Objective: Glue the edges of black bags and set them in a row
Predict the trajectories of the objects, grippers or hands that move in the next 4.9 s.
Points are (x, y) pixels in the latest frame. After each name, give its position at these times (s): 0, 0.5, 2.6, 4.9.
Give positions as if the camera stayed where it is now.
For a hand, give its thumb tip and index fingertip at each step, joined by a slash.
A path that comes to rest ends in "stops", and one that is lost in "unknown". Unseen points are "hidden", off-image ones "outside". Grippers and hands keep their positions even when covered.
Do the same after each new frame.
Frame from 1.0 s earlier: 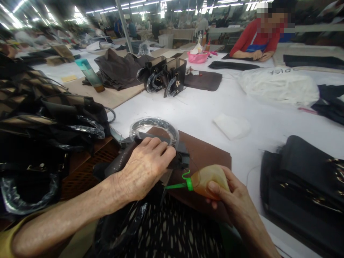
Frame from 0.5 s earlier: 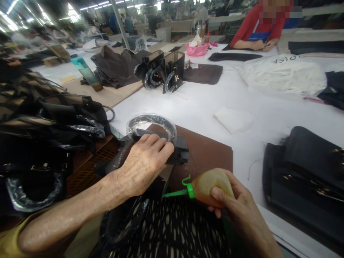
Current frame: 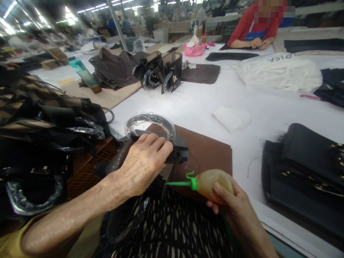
black handbag with wrapped handles: (144, 178) (144, 178) (131, 159) (131, 86)
left hand: (163, 160)/(167, 154) (164, 159)/(167, 154) (133, 142)/(135, 131) (116, 78)/(114, 81)

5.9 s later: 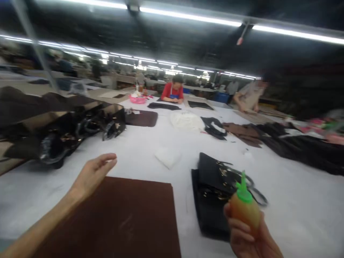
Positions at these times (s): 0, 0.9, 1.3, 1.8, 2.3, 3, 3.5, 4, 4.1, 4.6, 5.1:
glue squeeze bottle with green nozzle: (245, 212) outside (292, 250) (261, 236) (227, 221) (173, 186) (185, 170) (201, 178) (208, 177) (161, 152) (159, 150)
black handbag with wrapped handles: (218, 174) (234, 180) (224, 169) (161, 193) (133, 254) (135, 231) (126, 227) (119, 226) (114, 231) (108, 242) (92, 240)
left hand: (116, 159)/(117, 157) (213, 171)/(212, 174) (205, 164)/(201, 166) (131, 189)/(140, 178) (93, 237)/(102, 220) (117, 192)/(120, 183) (108, 166)/(114, 162) (122, 178)/(142, 166) (124, 183)/(145, 176) (128, 203)/(144, 179) unknown
right hand: (259, 211)/(239, 203) outside/(301, 241) unknown

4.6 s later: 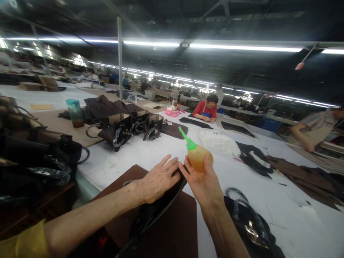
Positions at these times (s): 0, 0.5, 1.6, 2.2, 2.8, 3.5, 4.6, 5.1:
glue squeeze bottle with green nozzle: (199, 158) (197, 157) (193, 178) (204, 176) (220, 198) (195, 198) (193, 204) (197, 201)
black handbag with wrapped handles: (159, 204) (153, 197) (158, 195) (154, 192) (117, 222) hidden (115, 241) (114, 235)
right hand: (209, 155)/(199, 153) (204, 153)/(196, 151) (198, 169)/(187, 169) (213, 167)/(203, 165) (218, 199)/(220, 184) (191, 203)/(202, 184) (192, 212)/(199, 192) (196, 207)/(203, 189)

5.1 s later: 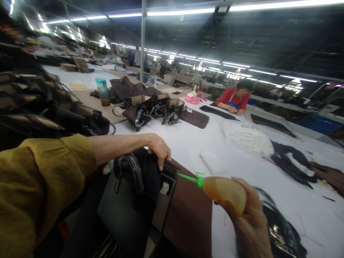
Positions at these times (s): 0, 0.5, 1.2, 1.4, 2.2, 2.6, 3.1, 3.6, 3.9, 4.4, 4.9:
glue squeeze bottle with green nozzle: (224, 193) (223, 193) (217, 193) (215, 196) (214, 198) (209, 209) (206, 215) (199, 223) (196, 228) (224, 222) (209, 193)
black handbag with wrapped handles: (139, 201) (140, 196) (140, 196) (140, 195) (141, 195) (142, 195) (143, 195) (142, 194) (142, 195) (148, 169) (151, 178)
left hand: (160, 172)/(165, 174) (161, 169)/(166, 172) (161, 169)/(166, 172) (161, 169)/(167, 172) (161, 169)/(166, 171) (160, 168)/(166, 171) (161, 167)/(167, 171) (160, 168)/(166, 172) (161, 169)/(166, 173) (164, 152)/(169, 156) (168, 161)/(170, 159)
right hand: (223, 199)/(232, 182) (222, 196)/(228, 181) (217, 198)/(225, 182) (214, 200)/(222, 184) (213, 202)/(220, 186) (208, 214)/(215, 197) (205, 220)/(211, 203) (197, 229)/(203, 211) (193, 236)/(200, 214) (226, 222)/(221, 205) (211, 195)/(215, 186)

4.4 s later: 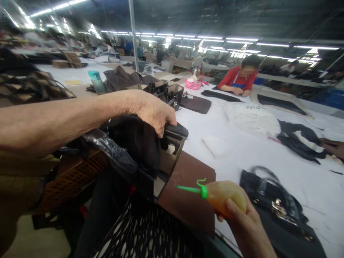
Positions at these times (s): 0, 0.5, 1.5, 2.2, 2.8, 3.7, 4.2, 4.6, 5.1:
glue squeeze bottle with green nozzle: (225, 198) (211, 174) (203, 178) (200, 185) (201, 191) (194, 208) (194, 219) (193, 224) (195, 230)
black handbag with wrapped handles: (145, 154) (151, 163) (148, 174) (141, 183) (139, 186) (138, 187) (139, 186) stops
left hand: (160, 136)/(166, 140) (168, 146)/(169, 145) (164, 158)/(166, 156) (159, 169)/(160, 165) (157, 174)/(159, 170) (159, 172)/(160, 167) (160, 171)/(161, 165) (160, 170)/(161, 164) (161, 169)/(162, 161)
right hand: (226, 197)/(222, 184) (212, 175)/(217, 167) (202, 178)/(206, 171) (200, 184)/(204, 177) (199, 188)/(203, 182) (194, 206)/(198, 196) (192, 215)/(198, 204) (193, 220)/(198, 208) (195, 225)/(198, 215)

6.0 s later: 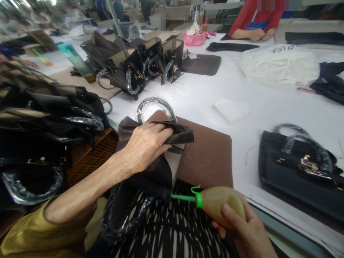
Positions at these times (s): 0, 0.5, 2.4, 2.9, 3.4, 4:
glue squeeze bottle with green nozzle: (222, 206) (221, 175) outside (229, 62) (222, 69) (256, 66)
black handbag with wrapped handles: (149, 162) (151, 158) hidden (179, 140) (156, 136) (172, 134)
right hand: (223, 200)/(222, 191) (218, 176)/(227, 163) outside (242, 44)/(229, 55) (237, 52)/(228, 59) (291, 30)/(243, 55)

